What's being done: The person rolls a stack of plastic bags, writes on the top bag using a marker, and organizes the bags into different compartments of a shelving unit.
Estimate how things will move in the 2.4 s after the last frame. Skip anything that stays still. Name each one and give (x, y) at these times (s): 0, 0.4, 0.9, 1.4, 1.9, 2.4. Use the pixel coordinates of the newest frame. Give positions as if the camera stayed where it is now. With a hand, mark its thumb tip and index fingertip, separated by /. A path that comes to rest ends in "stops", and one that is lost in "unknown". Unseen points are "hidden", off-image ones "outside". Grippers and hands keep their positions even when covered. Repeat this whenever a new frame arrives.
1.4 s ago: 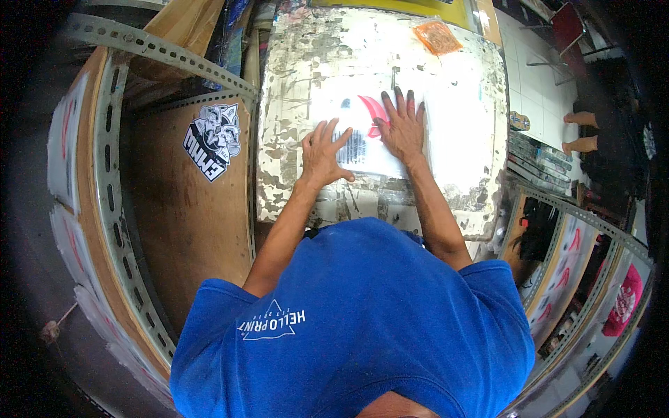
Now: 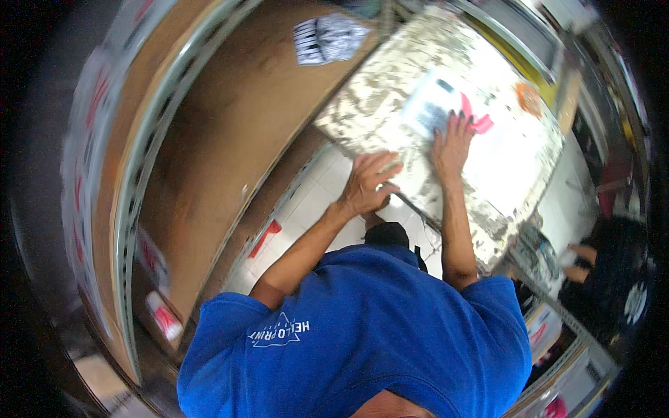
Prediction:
flat stack of clear plastic bags with red print: (152, 258) (152, 258) (152, 258) (160, 267) (169, 276) (180, 287)
left hand: (395, 190)/(400, 168) (279, 275)/(268, 262) (250, 330)/(241, 330) (204, 328)/(195, 326) (185, 299)/(166, 291) (196, 303)/(195, 300)
right hand: (438, 131)/(454, 113) (314, 204)/(310, 187) (175, 255)/(171, 229) (178, 235)/(177, 216) (175, 239)/(176, 224) (203, 289)/(203, 282)

